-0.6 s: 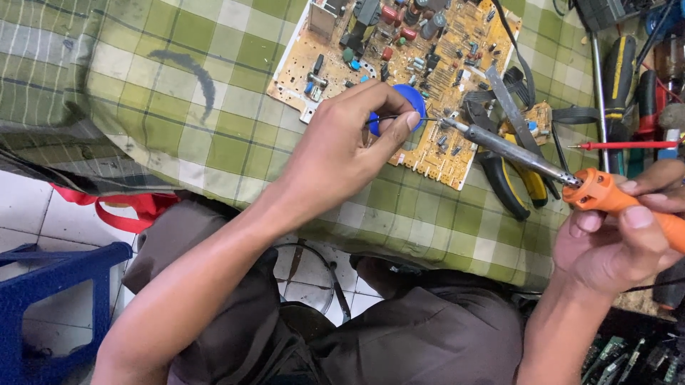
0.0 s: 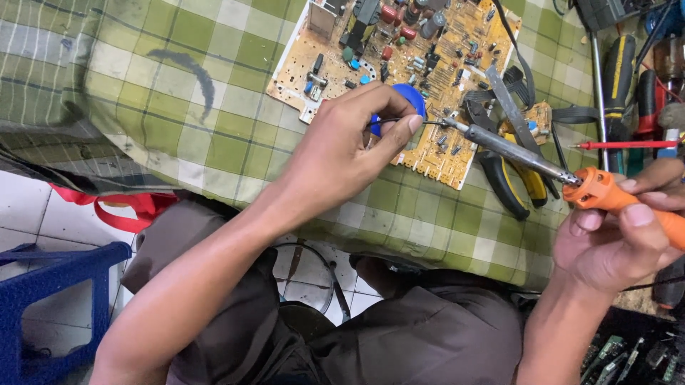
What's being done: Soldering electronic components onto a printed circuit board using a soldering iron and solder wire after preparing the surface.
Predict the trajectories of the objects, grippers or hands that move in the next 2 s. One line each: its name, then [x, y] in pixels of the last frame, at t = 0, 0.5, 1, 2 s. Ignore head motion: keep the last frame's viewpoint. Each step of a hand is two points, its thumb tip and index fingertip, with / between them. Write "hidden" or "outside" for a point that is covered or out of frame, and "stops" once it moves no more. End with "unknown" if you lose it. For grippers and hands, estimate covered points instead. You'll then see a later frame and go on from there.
orange-handled soldering iron: [573, 183] [574, 185] [576, 184] [660, 167]
left hand: [415, 122]/[408, 135] [414, 122]/[405, 135] [416, 119]/[407, 131] [388, 136]/[391, 157]
right hand: [633, 207]/[648, 206] [637, 210]/[651, 210] [637, 210]/[654, 210] outside

